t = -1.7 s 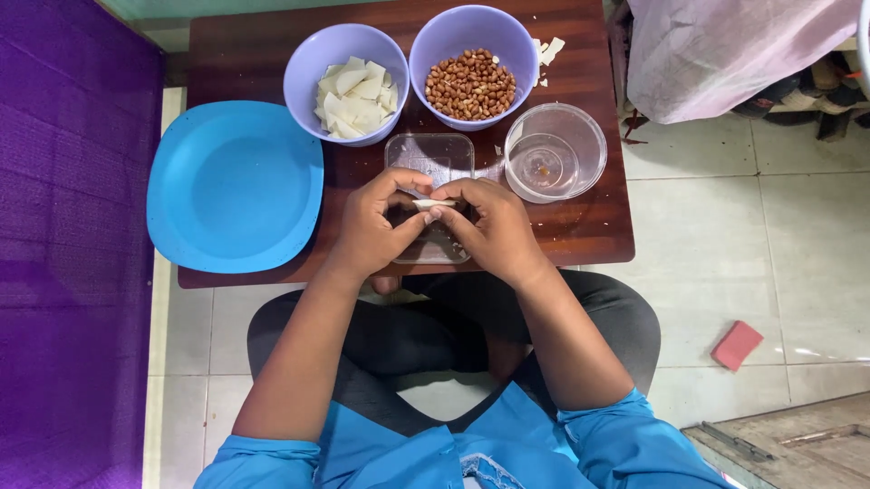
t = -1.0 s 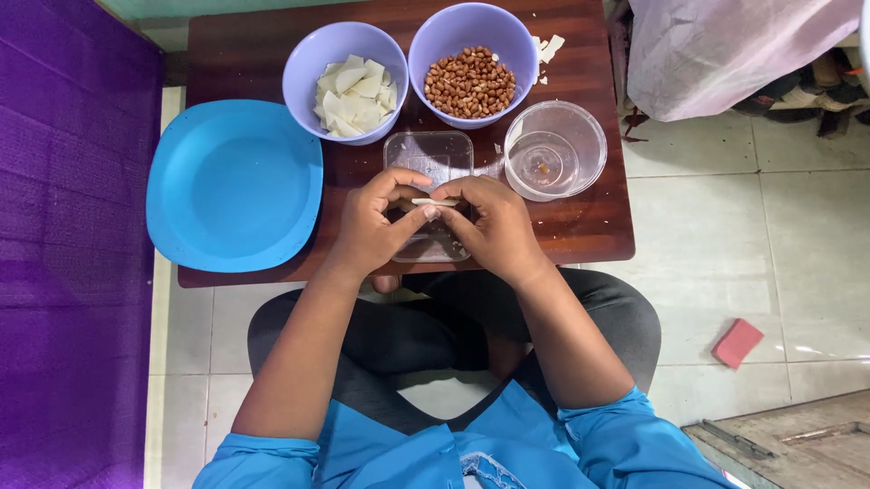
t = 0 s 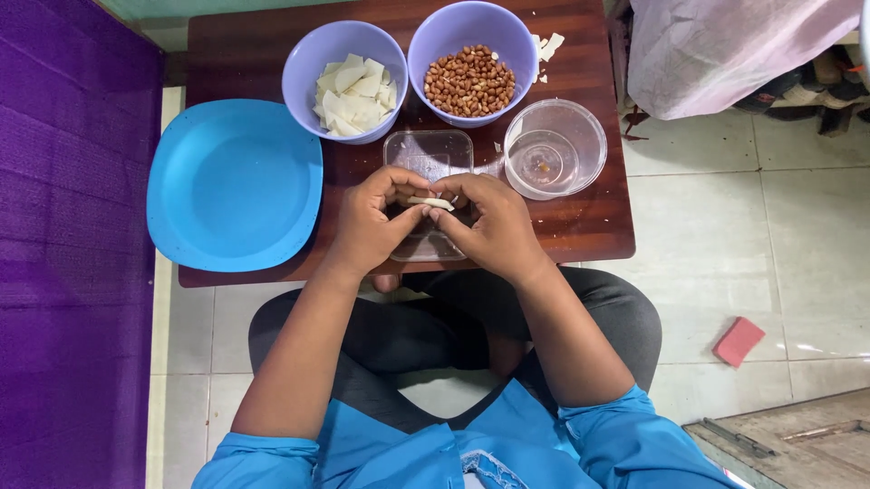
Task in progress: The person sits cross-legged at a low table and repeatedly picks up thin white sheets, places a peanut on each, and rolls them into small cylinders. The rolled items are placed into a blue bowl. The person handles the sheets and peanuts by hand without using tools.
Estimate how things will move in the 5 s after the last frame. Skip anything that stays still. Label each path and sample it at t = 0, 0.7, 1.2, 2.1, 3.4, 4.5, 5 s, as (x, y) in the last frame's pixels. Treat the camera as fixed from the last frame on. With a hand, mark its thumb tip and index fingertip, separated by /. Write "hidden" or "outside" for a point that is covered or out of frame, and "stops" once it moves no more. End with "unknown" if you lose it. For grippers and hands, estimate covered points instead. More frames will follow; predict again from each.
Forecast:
left hand: (430, 209)/(429, 186) (426, 213)/(427, 181) (432, 212)/(424, 177) (430, 208)/(425, 182) (426, 208)/(423, 196) (415, 195)/(410, 186) (417, 201)/(412, 191)

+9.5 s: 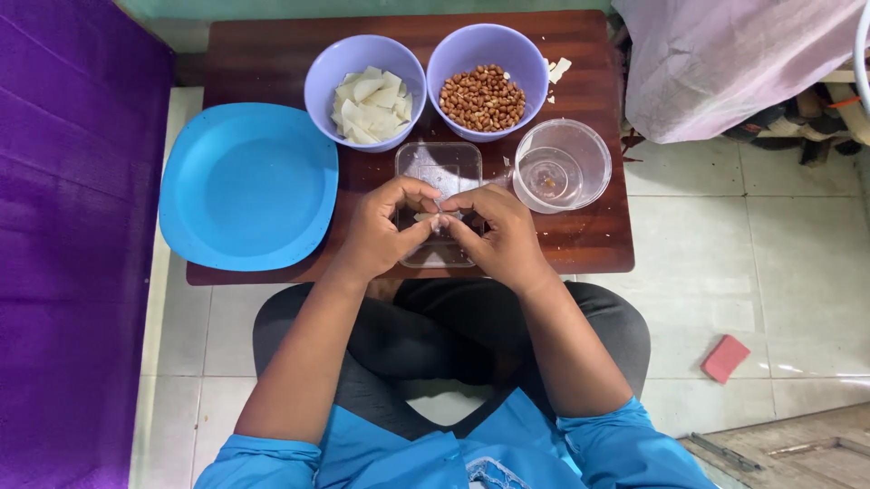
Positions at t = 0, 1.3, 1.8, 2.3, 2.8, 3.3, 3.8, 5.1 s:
thin white pastry sheet: (438, 215) (439, 212) (440, 212) (440, 210) (441, 212) (410, 216) (266, 228) (265, 239)
left hand: (438, 225)/(439, 198) (435, 220)/(440, 198) (436, 221)/(439, 198) (439, 221)/(437, 194) (440, 220)/(438, 197) (374, 230)/(368, 220) (232, 251)/(228, 225) (242, 244)/(251, 230)
right hand: (441, 219)/(445, 208) (442, 219)/(444, 209) (442, 218)/(444, 210) (446, 218)/(448, 210) (445, 219)/(448, 211) (412, 221)/(415, 215) (268, 231)/(263, 228) (260, 239)/(254, 232)

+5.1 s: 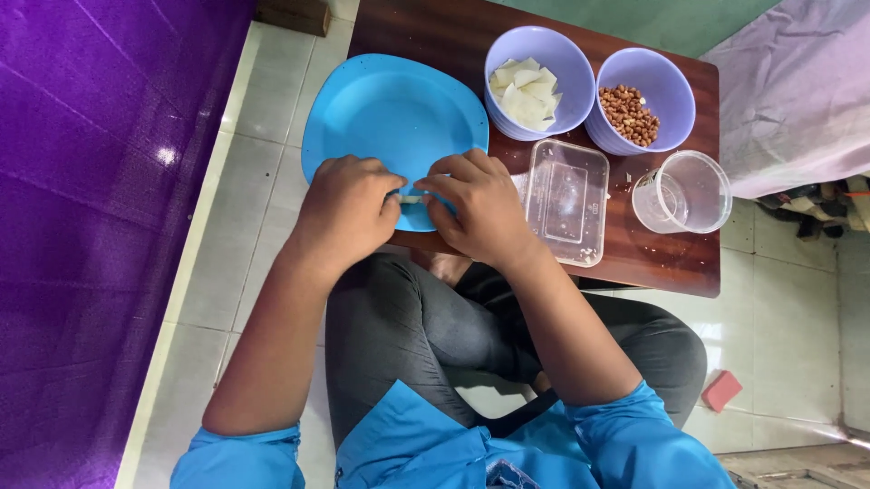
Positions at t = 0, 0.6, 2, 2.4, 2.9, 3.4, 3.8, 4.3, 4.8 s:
thin white pastry sheet: hidden hidden hidden (572, 151) (595, 222) stops
left hand: (393, 198)/(399, 186) (477, 239)/(482, 220) (521, 120)/(492, 123) (564, 151)/(564, 148) (582, 227)/(600, 221) (579, 233)/(590, 226) stops
right hand: (427, 197)/(422, 189) (496, 231)/(494, 219) (526, 164)/(528, 127) (561, 185)/(573, 152) (594, 243)/(600, 228) (590, 238)/(601, 225) (592, 237)/(601, 214) stops

